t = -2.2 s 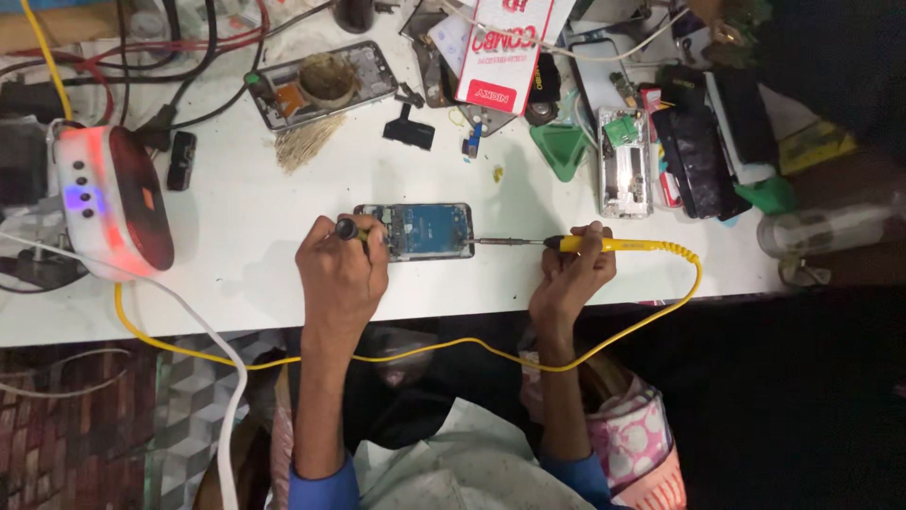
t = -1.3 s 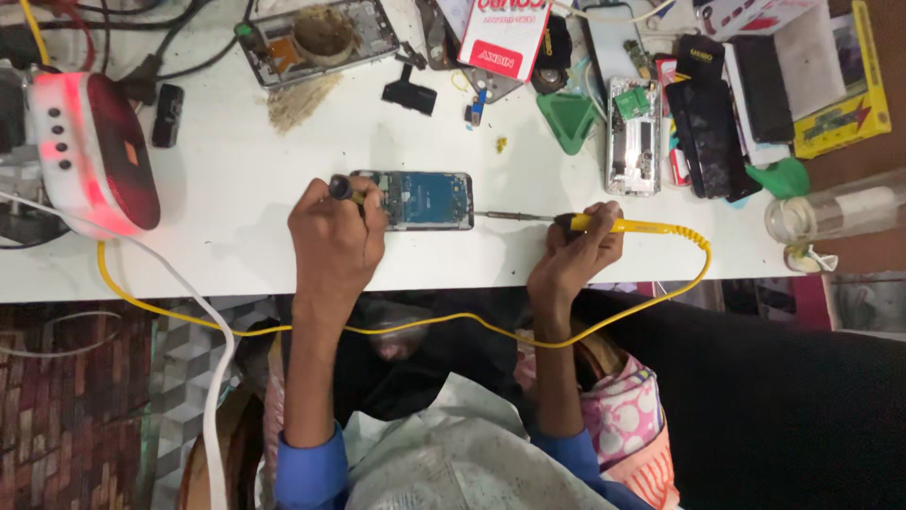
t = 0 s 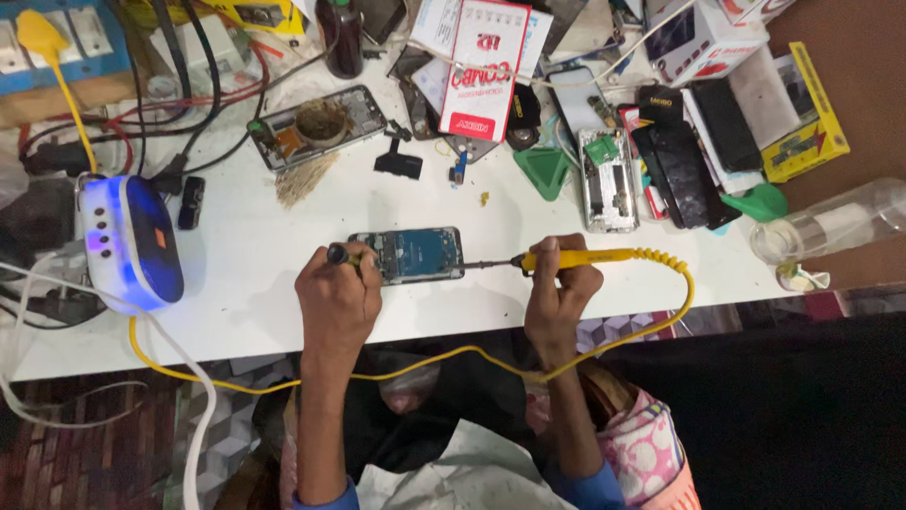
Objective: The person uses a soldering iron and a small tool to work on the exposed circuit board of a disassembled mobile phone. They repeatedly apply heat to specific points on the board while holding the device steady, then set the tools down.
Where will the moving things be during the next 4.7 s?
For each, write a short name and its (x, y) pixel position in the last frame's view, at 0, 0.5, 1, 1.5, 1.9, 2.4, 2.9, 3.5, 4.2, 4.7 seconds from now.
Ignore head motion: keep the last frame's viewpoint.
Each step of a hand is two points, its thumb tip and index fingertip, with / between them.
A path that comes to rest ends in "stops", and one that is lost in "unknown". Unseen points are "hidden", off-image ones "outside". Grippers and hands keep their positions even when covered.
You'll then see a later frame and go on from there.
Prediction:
yellow soldering iron: (546, 261) (580, 258) (559, 255) (551, 252) (555, 249) (556, 258) (568, 257) (565, 254) (453, 103) (404, 114)
left hand: (371, 252)/(358, 268) (371, 248)/(357, 272) (370, 249)/(361, 259) (372, 249)/(361, 258) (373, 251)/(371, 254) (368, 256)/(362, 261) (367, 251)/(360, 261) (365, 247)/(357, 254) (369, 249)/(354, 270) (367, 249)/(357, 257)
right hand: (550, 244)/(536, 259) (611, 239)/(590, 251) (580, 237)/(557, 253) (572, 232)/(550, 250) (571, 230)/(550, 246) (575, 241)/(554, 256) (590, 240)/(567, 253) (588, 234)/(566, 247) (457, 98)/(447, 91) (412, 126)/(399, 110)

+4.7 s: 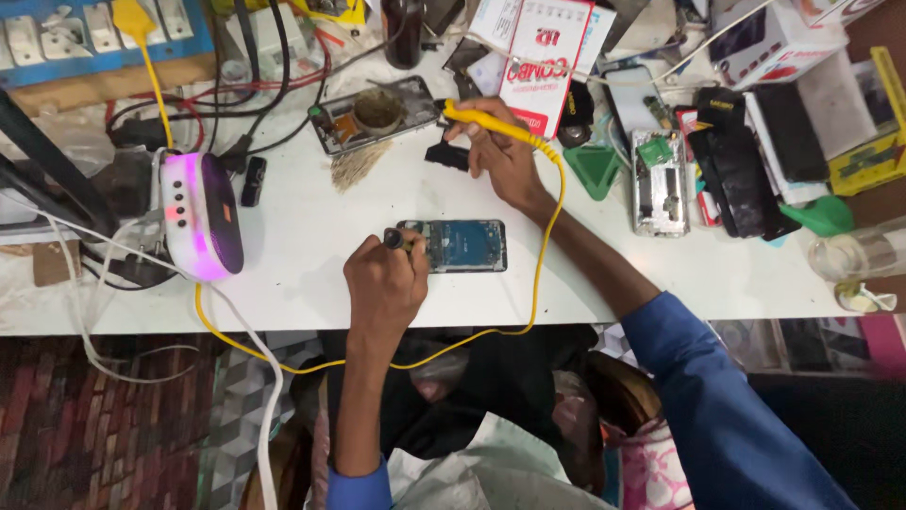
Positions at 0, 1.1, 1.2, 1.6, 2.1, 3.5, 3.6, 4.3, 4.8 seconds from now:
yellow soldering iron: (464, 116) (475, 116) (486, 106) (491, 115) (497, 120) (633, 279) (632, 270) (616, 275) (618, 275)
small black and yellow-green screwdriver: (398, 239) (399, 242) (398, 238) (401, 237) (394, 233) (409, 265) (406, 256) (410, 266) (414, 268)
left hand: (422, 242)/(412, 249) (422, 241)/(412, 252) (421, 241)/(411, 256) (424, 241)/(412, 258) (421, 238)/(411, 256) (430, 255)/(422, 266) (430, 256)/(422, 263) (431, 253)/(422, 258) (433, 251)/(422, 247)
right hand: (471, 127)/(459, 112) (490, 120)/(475, 100) (498, 120)/(485, 98) (495, 130)/(490, 108) (487, 132)/(495, 110) (671, 263)/(639, 269) (668, 260)/(638, 269) (653, 266)/(623, 276) (656, 263)/(625, 274)

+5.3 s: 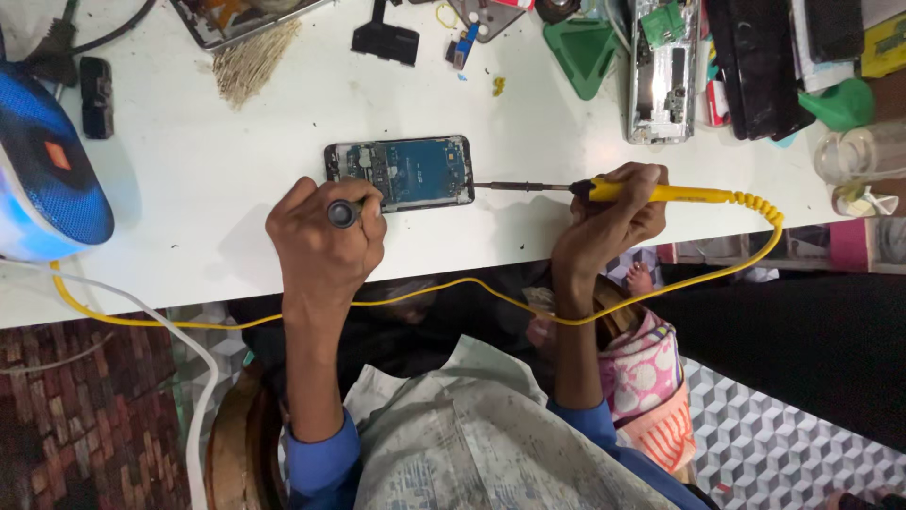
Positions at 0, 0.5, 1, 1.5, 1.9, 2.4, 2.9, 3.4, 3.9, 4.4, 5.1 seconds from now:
yellow soldering iron: (609, 191) (610, 202) (610, 204) (613, 211) (613, 212) (604, 193) (594, 197) (596, 201) (592, 207) (595, 206) (586, 212)
left hand: (370, 181)/(357, 192) (371, 179)/(359, 192) (379, 188)/(367, 197) (381, 199)/(368, 205) (373, 192)/(362, 193) stops
right hand: (658, 172)/(614, 185) (655, 182)/(616, 198) (653, 190)/(619, 201) (654, 199)/(618, 210) (662, 190)/(621, 200) (657, 181)/(609, 188) (645, 185)/(602, 191) (647, 187)/(603, 195) (639, 191)/(603, 200) (644, 194)/(601, 201) (629, 193)/(588, 206)

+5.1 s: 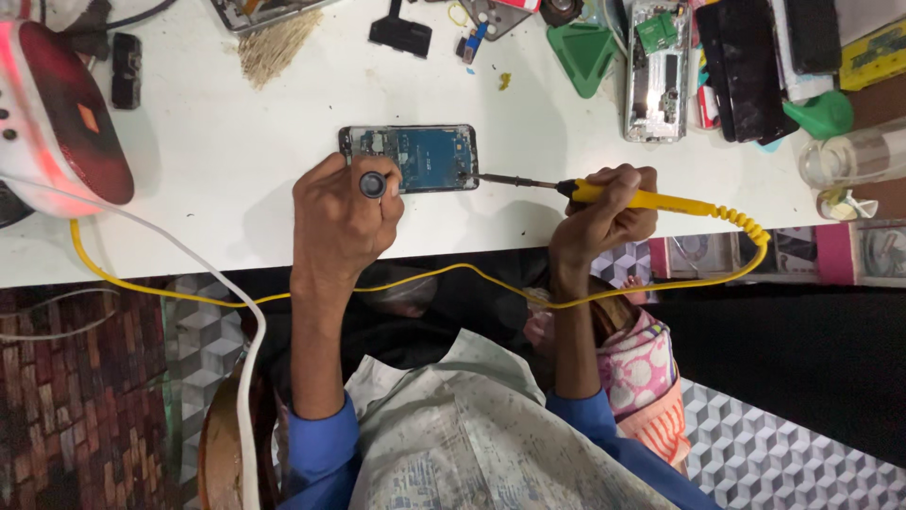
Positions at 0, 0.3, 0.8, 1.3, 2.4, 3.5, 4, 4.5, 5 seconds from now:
yellow soldering iron: (595, 193) (591, 197) (599, 193) (591, 191) (589, 192) (577, 134) (585, 164) (588, 175) (598, 182)
small black and yellow-green screwdriver: (372, 184) (380, 179) (378, 190) (372, 185) (374, 180) (391, 184) (383, 170) (373, 163) (370, 169)
left hand: (389, 168)/(383, 175) (395, 166)/(389, 173) (392, 170)/(386, 178) (388, 169)/(382, 179) (390, 166)/(386, 174) (404, 180)/(401, 179) (408, 166)/(402, 169) (400, 162)/(391, 161) (393, 159)/(384, 158)
right hand: (637, 173)/(596, 188) (640, 179)/(601, 188) (651, 179)/(612, 185) (641, 182)/(600, 184) (640, 180)/(602, 192) (549, 111)/(549, 130) (548, 150)/(553, 157) (577, 152)/(576, 161) (600, 152)/(594, 166)

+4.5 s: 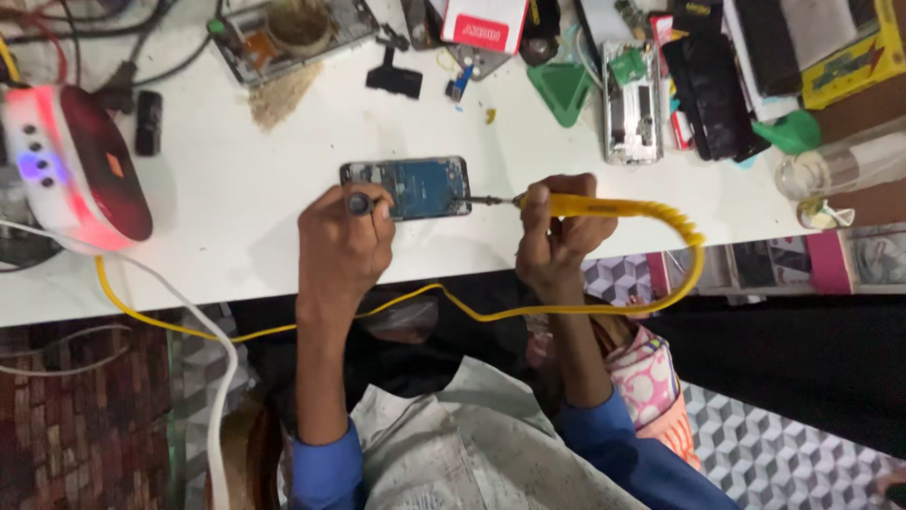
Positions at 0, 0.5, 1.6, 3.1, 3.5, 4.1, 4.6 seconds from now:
yellow soldering iron: (552, 204) (562, 210) (451, 71) (392, 44) (386, 45) (479, 53) (603, 199)
small black and yellow-green screwdriver: (360, 204) (356, 209) (287, 205) (314, 201) (310, 202) (305, 198) (299, 185)
left hand: (384, 203)/(375, 202) (377, 200)/(368, 199) (319, 185)/(319, 194) (342, 198)/(329, 186) (341, 200)/(329, 200) (337, 196)/(327, 192) (337, 184)/(349, 196)
right hand: (540, 185)/(541, 193) (560, 184)/(558, 196) (450, 73)/(445, 55) (404, 52)/(379, 30) (402, 54)/(373, 31) (524, 54)/(482, 35) (660, 182)/(618, 185)

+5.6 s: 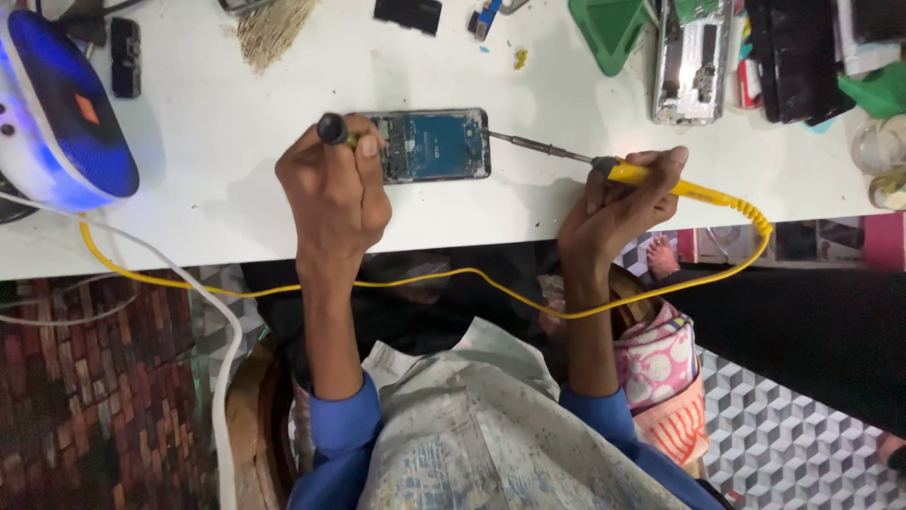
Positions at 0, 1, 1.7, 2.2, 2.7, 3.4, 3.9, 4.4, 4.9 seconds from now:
yellow soldering iron: (628, 174) (611, 177) (613, 172) (616, 182) (614, 184) (618, 185) (624, 185) (632, 182) (626, 193)
small black and yellow-green screwdriver: (338, 133) (369, 143) (376, 139) (370, 141) (376, 149) (369, 152) (368, 149) (371, 147) (381, 171)
left hand: (365, 124)/(363, 132) (394, 136)/(381, 145) (398, 136)/(385, 143) (397, 139)/(381, 146) (401, 142)/(388, 152) (397, 146)/(382, 129) (397, 147)/(387, 154) (395, 152)/(385, 164) (399, 151)/(384, 141)
right hand: (688, 159)/(637, 169) (668, 157)/(621, 175) (669, 150)/(622, 171) (674, 160)/(628, 177) (671, 159)/(624, 178) (677, 163)/(627, 178) (684, 170)/(637, 176) (689, 181)/(637, 182) (678, 171)/(638, 183)

